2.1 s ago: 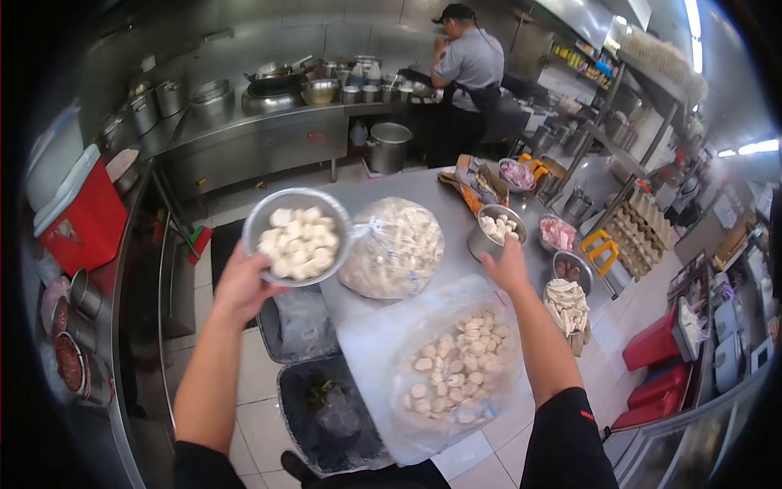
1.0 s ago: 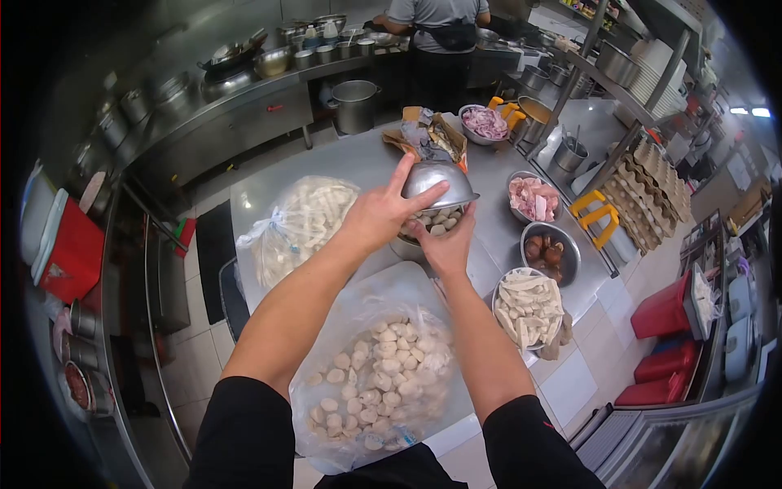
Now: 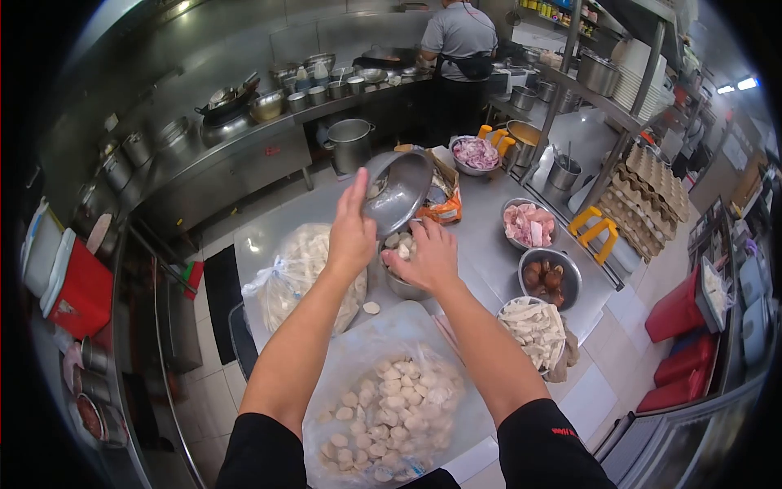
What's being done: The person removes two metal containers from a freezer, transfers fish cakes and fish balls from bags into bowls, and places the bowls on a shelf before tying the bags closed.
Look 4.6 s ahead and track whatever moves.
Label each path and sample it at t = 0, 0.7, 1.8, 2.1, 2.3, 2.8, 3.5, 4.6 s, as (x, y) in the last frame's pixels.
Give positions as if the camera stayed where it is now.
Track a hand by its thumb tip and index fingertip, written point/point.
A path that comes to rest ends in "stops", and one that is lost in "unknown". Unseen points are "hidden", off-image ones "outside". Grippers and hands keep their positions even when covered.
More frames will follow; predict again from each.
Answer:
shallow steel mixing bowl: (396, 192) (379, 183) (147, 344) (137, 412) (114, 447) hidden hidden hidden
left hand: (363, 217)/(360, 170) (349, 221)/(337, 171) (155, 380)/(147, 365) (150, 439)/(140, 427) (128, 469)/(119, 461) unknown
right hand: (397, 249)/(410, 223) (368, 224)/(369, 218) (361, 300)/(365, 298) (408, 230)/(407, 220) (383, 237)/(384, 216) (236, 466)/(232, 446) outside (549, 374)/(543, 375)

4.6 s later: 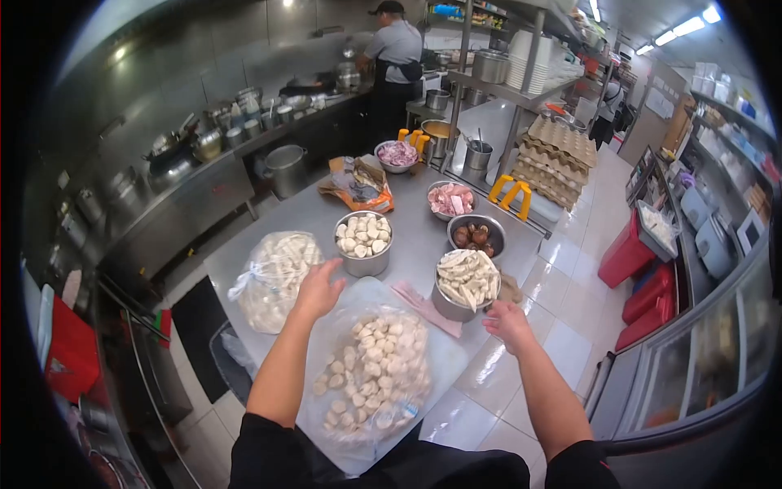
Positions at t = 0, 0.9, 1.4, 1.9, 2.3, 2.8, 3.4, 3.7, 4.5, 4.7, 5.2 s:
metal container of fish balls: (363, 242) (361, 216) (518, 188) (622, 205) (628, 185) (615, 157) (609, 136) (607, 133) (592, 118) (590, 117) (584, 115)
metal container of fish cake strips: (466, 284) (501, 267) (613, 239) (643, 222) (652, 208) (633, 170) (621, 140) (609, 126) (584, 112) stops
left hand: (342, 282)/(339, 266) (356, 250)/(347, 239) (523, 213)/(518, 199) (622, 214)/(619, 204) (629, 193)/(627, 186) (619, 164)/(617, 160) (612, 140)/(609, 137) (611, 137)/(608, 134) (597, 123)/(595, 121) (596, 123)/(594, 120) (589, 121)/(588, 118)
right hand: (493, 303)/(491, 308) (527, 280)/(520, 282) (625, 251)/(621, 253) (652, 235)/(649, 236) (659, 220)/(657, 221) (639, 179)/(638, 179) (626, 147)/(625, 148) (613, 131)/(612, 132) (588, 116)/(587, 117) stops

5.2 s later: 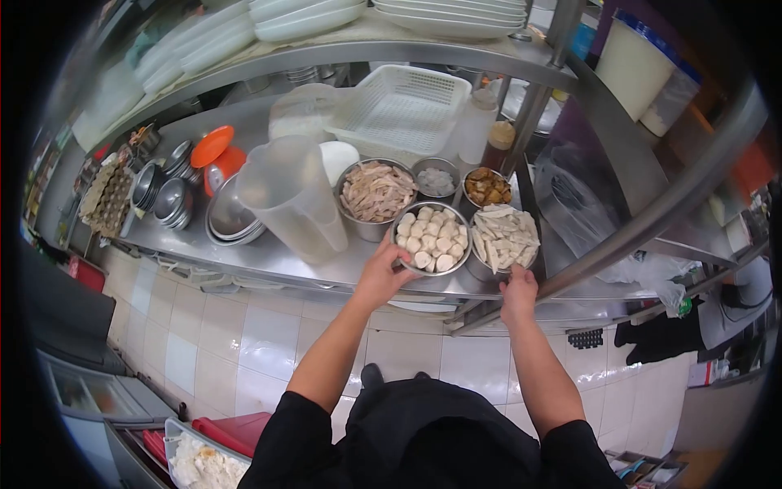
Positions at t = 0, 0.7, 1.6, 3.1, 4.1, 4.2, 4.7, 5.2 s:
translucent plastic pitcher: (295, 200) (295, 200) (271, 148) hidden hidden hidden hidden hidden
left hand: (415, 277)/(405, 264) (278, 363)/(275, 357) (189, 353)/(191, 353) (92, 293)/(94, 295) (98, 310)/(102, 313) (86, 283)/(89, 285) (74, 233)/(76, 233) (78, 241)/(80, 243)
right hand: (514, 269)/(512, 273) (335, 265)/(357, 226) (297, 128)/(294, 136) (77, 194)/(83, 174) (59, 203)/(60, 195) (64, 199)/(66, 191) (91, 180)/(95, 172) (100, 170)/(102, 167)

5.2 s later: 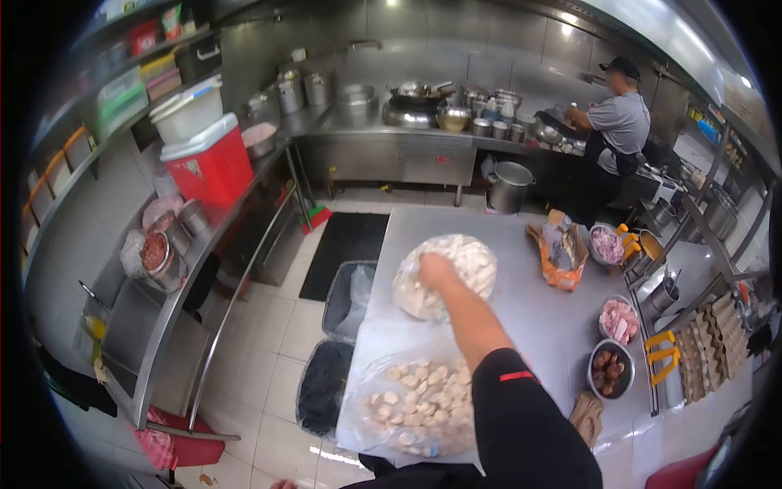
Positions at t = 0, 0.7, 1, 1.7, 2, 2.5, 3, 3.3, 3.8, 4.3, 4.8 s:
knotted plastic bag of fish cake strips: (446, 276) (388, 375) (399, 373) (434, 399) (462, 410) (462, 410) hidden hidden hidden hidden hidden
clear plastic bag of fish balls: (415, 402) (414, 429) (428, 422) (452, 422) (430, 404) (496, 422) (504, 437) (494, 434) (500, 414) (497, 404) (503, 420)
steel bowl of pink raw meat: (618, 320) (618, 320) (618, 320) (618, 320) (618, 320) (618, 320) (618, 320) (618, 320) (618, 320) (613, 315) (610, 287)
left hand: (290, 473)/(287, 469) (351, 397)/(358, 394) (344, 393)/(355, 393) (347, 392)/(348, 367) (326, 445)/(319, 433) (341, 372)/(346, 394) (449, 397)/(448, 372) (452, 379)/(453, 384) (447, 398)/(445, 401) (443, 404)/(442, 405) (466, 407)/(466, 404)
right hand: (419, 266)/(422, 257) (451, 297)/(437, 292) (469, 325)/(456, 317) (392, 390)/(393, 368) (491, 373)/(504, 358) (579, 334)/(578, 342) (457, 415)/(464, 401) (471, 403)/(475, 388) (593, 335)/(612, 321) (625, 328)/(620, 332) (512, 375)/(500, 356)

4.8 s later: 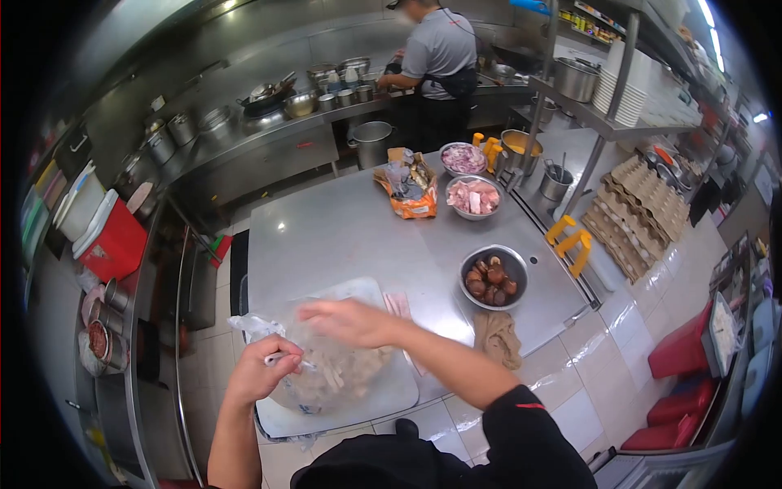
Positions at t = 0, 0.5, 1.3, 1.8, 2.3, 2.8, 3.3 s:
clear plastic bag of fish balls: (330, 364) (316, 371) (320, 356) (320, 357) (307, 349) (304, 366) (287, 366)
left hand: (296, 359)/(295, 356) (274, 340)/(263, 341) (264, 357)/(272, 369) (279, 338)/(279, 340) (295, 368)/(296, 367) (291, 355)/(294, 344) (294, 387)/(289, 384)
right hand: (321, 318)/(309, 303) (289, 329)/(281, 320) (294, 311)/(293, 316) (290, 348)/(287, 342) (324, 377)/(318, 371) (293, 342)/(285, 342) (303, 343)/(305, 338)

